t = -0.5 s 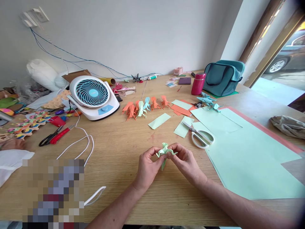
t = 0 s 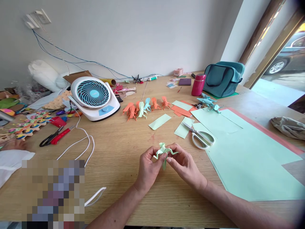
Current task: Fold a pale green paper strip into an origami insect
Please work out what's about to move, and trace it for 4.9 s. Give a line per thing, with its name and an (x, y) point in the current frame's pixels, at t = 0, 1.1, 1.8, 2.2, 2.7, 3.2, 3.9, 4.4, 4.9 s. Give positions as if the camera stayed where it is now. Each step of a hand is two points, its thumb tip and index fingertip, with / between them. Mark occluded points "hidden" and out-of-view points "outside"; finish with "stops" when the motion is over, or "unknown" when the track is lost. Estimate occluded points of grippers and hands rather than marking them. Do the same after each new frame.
pale green origami insect: (163, 150) (166, 153) (167, 153) (166, 153) (165, 153) (163, 155) (166, 152) stops

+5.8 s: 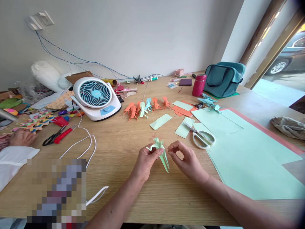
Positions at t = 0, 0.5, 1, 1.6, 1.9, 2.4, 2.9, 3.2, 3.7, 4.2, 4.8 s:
pale green origami insect: (159, 148) (168, 145) (163, 147) (163, 148) (163, 148) (163, 148) (163, 148) (164, 150) (164, 148) (162, 147) (165, 148)
left hand: (165, 149)/(160, 154) (173, 147)/(168, 152) (170, 149)/(164, 154) (169, 149)/(166, 154) (170, 150)/(167, 154) (170, 150)/(166, 155) (170, 150)/(166, 155) (173, 152)/(168, 155) (170, 151)/(166, 157) (169, 150)/(167, 155) (171, 151)/(168, 152)
right hand: (170, 153)/(169, 154) (178, 153)/(172, 153) (174, 155)/(168, 156) (174, 153)/(171, 154) (175, 154)/(170, 155) (174, 154)/(170, 155) (171, 150)/(173, 154) (172, 148)/(175, 151) (170, 149)/(173, 152) (167, 152)/(171, 156) (170, 149)/(173, 153)

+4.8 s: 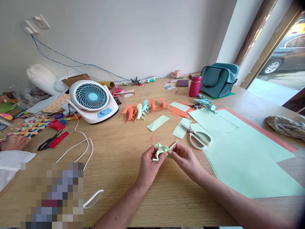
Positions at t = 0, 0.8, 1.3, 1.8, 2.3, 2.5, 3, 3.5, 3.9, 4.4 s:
pale green origami insect: (162, 149) (161, 149) (160, 149) (164, 152) (169, 152) (173, 148) (172, 150) (172, 148) stops
left hand: (168, 153)/(165, 154) (167, 152)/(163, 157) (166, 151)/(163, 154) (170, 156)/(162, 146) (171, 159)/(165, 148) (164, 154)/(167, 153) (166, 158)/(171, 158) (167, 156)/(169, 158) (166, 154)/(166, 158) (168, 152)/(165, 157)
right hand: (167, 150)/(169, 154) (165, 154)/(172, 158) (166, 152)/(168, 155) (168, 155)/(168, 159) (166, 155)/(169, 158) (172, 146)/(173, 152) (171, 148)/(172, 155) stops

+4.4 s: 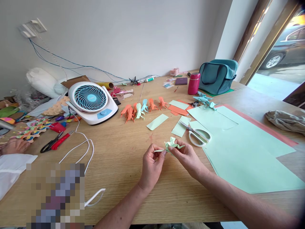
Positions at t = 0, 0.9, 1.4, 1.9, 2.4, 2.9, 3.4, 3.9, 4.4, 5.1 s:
pale green origami insect: (171, 145) (171, 144) (171, 144) (170, 145) (171, 144) (171, 144) (170, 144) (168, 142) (167, 144) (163, 149)
left hand: (167, 150)/(164, 155) (167, 149)/(165, 153) (167, 149)/(163, 152) (165, 148)/(159, 149) (168, 148)/(164, 150) (167, 149)/(167, 154) (168, 149)/(166, 154) (166, 147)/(165, 149) (169, 150)/(166, 154) (168, 152)/(165, 154)
right hand: (167, 146)/(172, 151) (168, 147)/(171, 150) (168, 147)/(171, 150) (164, 152)/(171, 150) (165, 150)/(172, 149) (162, 152)/(172, 153) (164, 152)/(169, 151) (169, 145)/(168, 150) (168, 147)/(171, 150) (165, 152)/(168, 152)

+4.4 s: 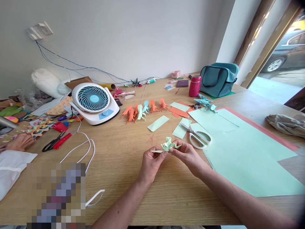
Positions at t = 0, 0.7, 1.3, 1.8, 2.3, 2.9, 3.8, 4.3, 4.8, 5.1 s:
pale green origami insect: (168, 145) (164, 150) (160, 148) (158, 149) (158, 149) (156, 148) (157, 149) (157, 149) (157, 149) (158, 151)
left hand: (170, 151)/(167, 155) (168, 153)/(166, 156) (167, 151)/(164, 152) (168, 152)/(164, 156) (167, 152)/(163, 154) (165, 150)/(161, 154) (166, 153)/(162, 157) (166, 154)/(162, 156) (166, 154)/(160, 158) (168, 158)/(161, 160)
right hand: (169, 149)/(171, 151) (166, 153)/(169, 154) (166, 150)/(169, 152) (167, 148)/(169, 155) (167, 150)/(167, 149) (166, 152)/(167, 150) (166, 151)/(168, 152) (167, 153)/(167, 153) stops

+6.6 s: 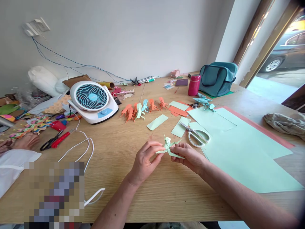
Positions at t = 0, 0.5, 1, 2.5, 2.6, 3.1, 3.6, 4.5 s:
pale green origami insect: (168, 147) (167, 149) (167, 149) (167, 155) (166, 155) (165, 156) (166, 156) (160, 149)
left hand: (160, 152)/(165, 150) (156, 154)/(153, 151) (162, 161)/(171, 155) (167, 154)/(168, 154) (167, 154)/(168, 155) (168, 155)/(168, 153) (168, 156)/(168, 153) (161, 153)/(164, 151)
right hand: (169, 148)/(174, 152) (168, 150)/(172, 154) (169, 151)/(170, 154) (172, 153)/(169, 156) (173, 153)/(168, 153) (173, 153)/(168, 156) (173, 153)/(167, 155) (169, 150)/(169, 154)

